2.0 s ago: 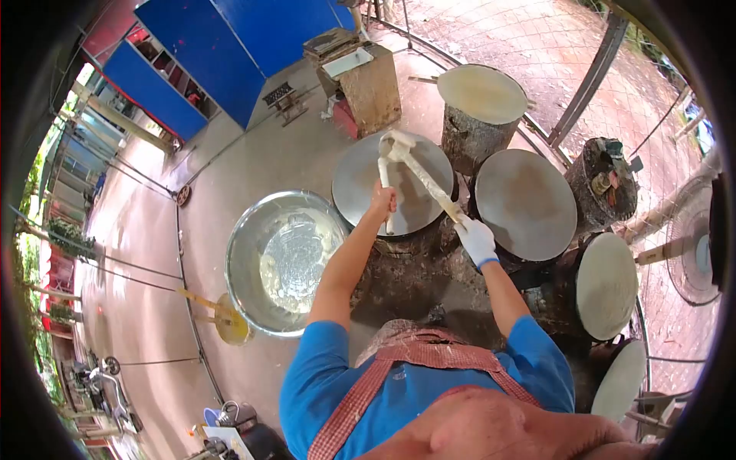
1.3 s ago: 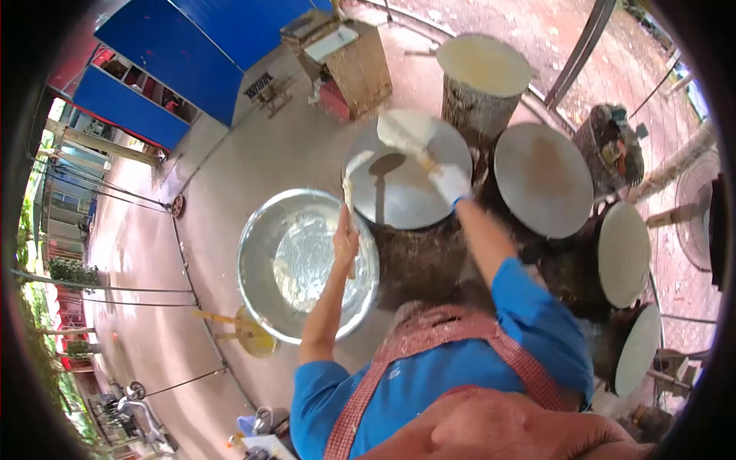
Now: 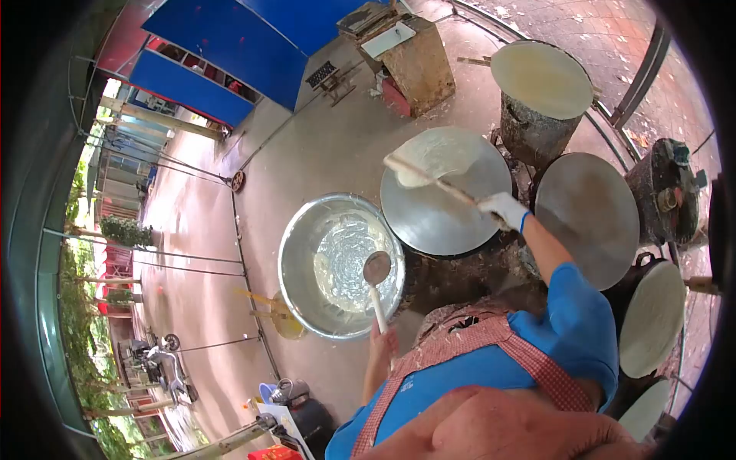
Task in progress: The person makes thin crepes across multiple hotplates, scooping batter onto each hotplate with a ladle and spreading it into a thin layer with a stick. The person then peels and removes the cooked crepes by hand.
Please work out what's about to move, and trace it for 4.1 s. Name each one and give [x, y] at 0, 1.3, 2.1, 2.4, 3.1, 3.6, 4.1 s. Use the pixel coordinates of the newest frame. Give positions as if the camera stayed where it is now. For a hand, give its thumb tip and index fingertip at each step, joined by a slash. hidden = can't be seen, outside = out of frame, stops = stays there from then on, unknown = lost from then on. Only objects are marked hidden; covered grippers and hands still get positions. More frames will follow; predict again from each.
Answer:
metal ladle with white handle: [377, 305] [380, 337] [359, 345] [352, 353] [352, 351] [361, 341] [383, 337]
flat wooden spreading stick: [440, 185] [437, 211] [498, 249] [464, 268] [455, 270] [503, 230] [482, 148]
left hand: [393, 331]/[380, 315] [398, 357]/[390, 346] [368, 367]/[362, 351] [360, 379]/[353, 358] [354, 373]/[360, 360] [364, 370]/[368, 363] [385, 363]/[381, 372]
right hand: [483, 206]/[486, 212] [495, 204]/[489, 203] [516, 306]/[518, 292] [478, 307]/[486, 299] [474, 297]/[479, 290] [514, 267]/[517, 264] [495, 179]/[500, 178]

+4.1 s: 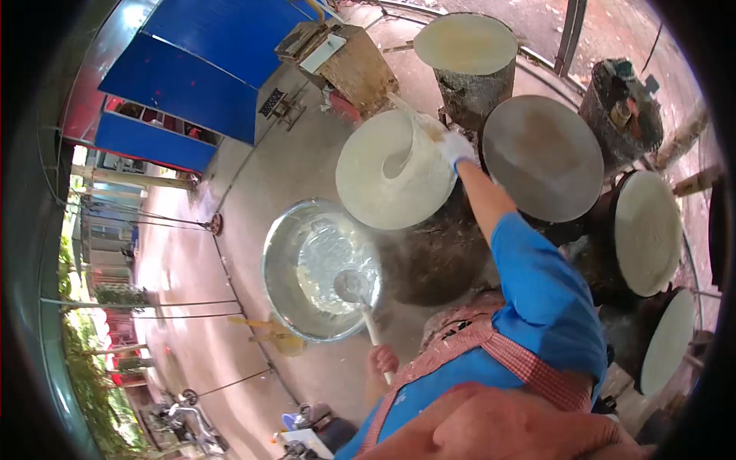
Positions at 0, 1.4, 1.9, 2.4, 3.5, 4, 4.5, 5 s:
metal ladle with white handle: [369, 320] [365, 273] [364, 277] [412, 301] [504, 307] [443, 291] [421, 258] [416, 275]
flat wooden spreading stick: [419, 120] [441, 183] [426, 233] [520, 198] [697, 245] [688, 142] outside [408, 53]
thin round cooked crepe: [646, 233] [646, 233] [646, 233] [646, 233] [656, 233] [659, 212] [576, 51] [462, 36]
left hand: [378, 345]/[376, 356] [361, 258]/[358, 266] [375, 283]/[375, 292] [402, 319]/[394, 333] [493, 323]/[505, 315] [434, 309]/[444, 301] [421, 279]/[428, 264] [425, 283]/[426, 272]
right hand: [439, 144]/[444, 142] [475, 204]/[477, 198] [465, 266]/[465, 254] [526, 253]/[537, 243] [671, 276]/[670, 283] [694, 181]/[696, 177] outside [467, 46]/[464, 39]

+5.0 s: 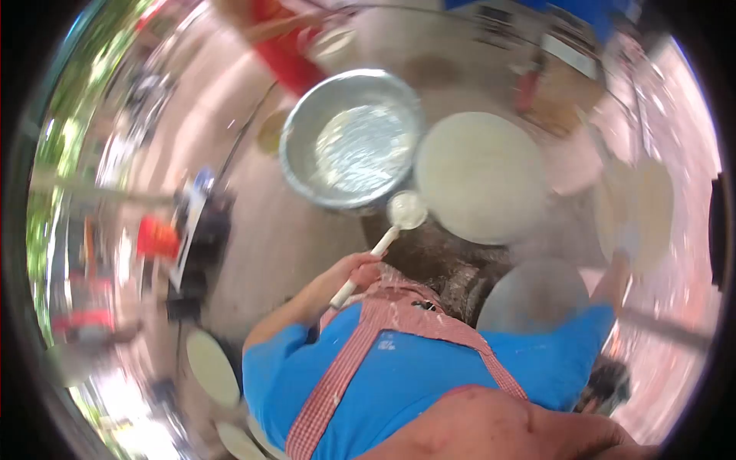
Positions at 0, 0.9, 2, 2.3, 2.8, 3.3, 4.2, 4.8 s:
metal ladle with white handle: [381, 245] [263, 169] [317, 160] [322, 162] [269, 132] [249, 125] [512, 349] [568, 316]
flat wooden spreading stick: [603, 155] [352, 156] [343, 164] [337, 167] [328, 179] [320, 180] [468, 432] [525, 373]
left hand: [376, 257]/[387, 253] [259, 180]/[264, 176] [318, 168]/[319, 165] [323, 170]/[323, 168] [265, 141]/[273, 140] [241, 135]/[233, 144] [488, 353]/[497, 349] [542, 314]/[569, 313]
right hand: [624, 221]/[630, 217] [359, 198]/[371, 202] [354, 182]/[366, 184] [342, 190]/[354, 195] [325, 214]/[339, 215] [315, 217]/[330, 218] [420, 445]/[428, 446] [485, 386]/[489, 387]

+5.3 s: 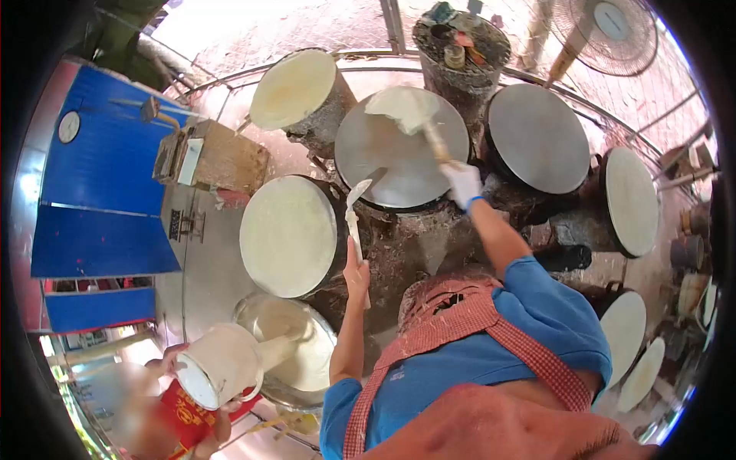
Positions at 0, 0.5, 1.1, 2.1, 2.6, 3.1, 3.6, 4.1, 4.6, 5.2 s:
metal ladle with white handle: [353, 230] [354, 232] [367, 273] [388, 314] [396, 328] [377, 342] [363, 358] [376, 350] [391, 330] [406, 312]
flat wooden spreading stick: [434, 138] [402, 139] [404, 141] [403, 150] [411, 140] [510, 173] [465, 206] [440, 198] [451, 215] [441, 103]
left hand: [361, 262]/[348, 237] [364, 266]/[351, 241] [393, 287]/[371, 279] [410, 320]/[402, 322] [415, 334]/[411, 336] [386, 350]/[390, 357] [374, 384]/[374, 369] [384, 374]/[382, 355] [395, 350]/[398, 355] [413, 333]/[412, 318]
right hand: [444, 165]/[440, 164] [439, 164]/[435, 158] [446, 152]/[440, 152] [454, 132]/[452, 134] [450, 131]/[450, 131] [551, 190]/[542, 185] [483, 238]/[486, 231] [453, 215]/[453, 210] [472, 231]/[471, 228] [464, 134]/[464, 136]

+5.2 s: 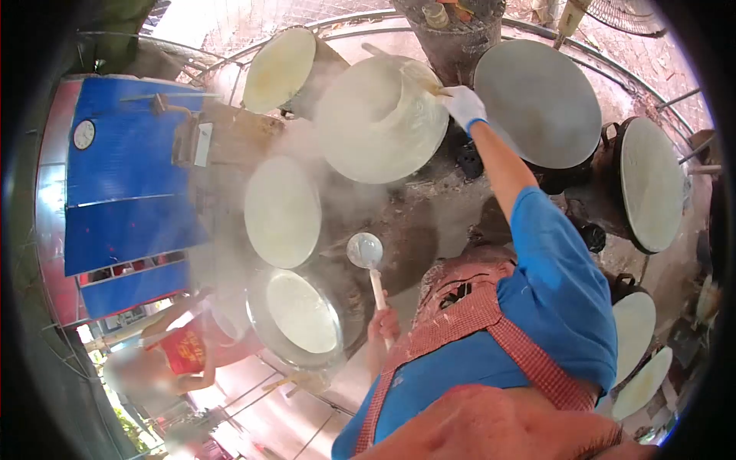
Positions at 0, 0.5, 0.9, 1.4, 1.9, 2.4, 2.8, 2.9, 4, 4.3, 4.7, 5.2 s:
metal ladle with white handle: [378, 289] [357, 292] [353, 277] [357, 198] [344, 266] [313, 343] [323, 342] [319, 342] [226, 359] [318, 300] [528, 176] [521, 69]
flat wooden spreading stick: [409, 71] [423, 148] [425, 118] [450, 122] [370, 207] [307, 307] [317, 324] [324, 323] [278, 318] [384, 288] [610, 249] [601, 141]
left hand: [383, 309]/[385, 294] [361, 310]/[364, 296] [356, 292]/[359, 280] [366, 192]/[365, 202] [353, 277]/[355, 284] [324, 351]/[321, 344] [329, 343]/[330, 344] [325, 343]/[327, 344] [240, 366]/[237, 363] [317, 308]/[317, 318] [513, 197]/[523, 193] [511, 91]/[517, 66]
right hand: [437, 103]/[442, 104] [446, 176]/[445, 170] [451, 134]/[457, 131] [484, 160]/[485, 148] [426, 219]/[422, 197] [318, 300]/[319, 288] [330, 322]/[332, 311] [336, 322]/[339, 312] [317, 331]/[326, 323] [426, 318]/[436, 308] [599, 307]/[602, 308] [600, 191]/[603, 182]

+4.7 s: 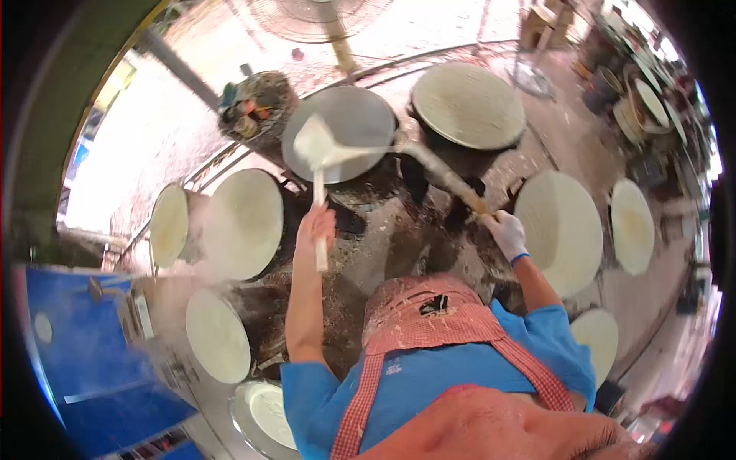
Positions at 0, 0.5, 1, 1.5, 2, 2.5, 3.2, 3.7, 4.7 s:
metal ladle with white handle: [319, 186] [302, 124] [283, 168] [281, 209] [288, 234] [302, 268] [305, 280] [309, 293] [280, 318]
flat wooden spreading stick: [446, 176] [378, 118] [342, 112] [360, 116] [329, 128] [354, 119] [335, 144] [351, 146] [370, 189]
left hand: [319, 207]/[326, 200] [305, 144]/[298, 125] [288, 194]/[279, 173] [291, 230]/[276, 214] [303, 252]/[290, 243] [321, 281]/[309, 273] [324, 290]/[315, 288] [330, 301]/[320, 299] [286, 339]/[284, 326]
right hand: [482, 219]/[492, 219] [403, 150]/[403, 142] [360, 136]/[365, 133] [374, 146]/[371, 145] [368, 139]/[366, 141] [383, 123]/[381, 126] [377, 133]/[380, 135] [393, 121]/[390, 125] [387, 220]/[390, 214]

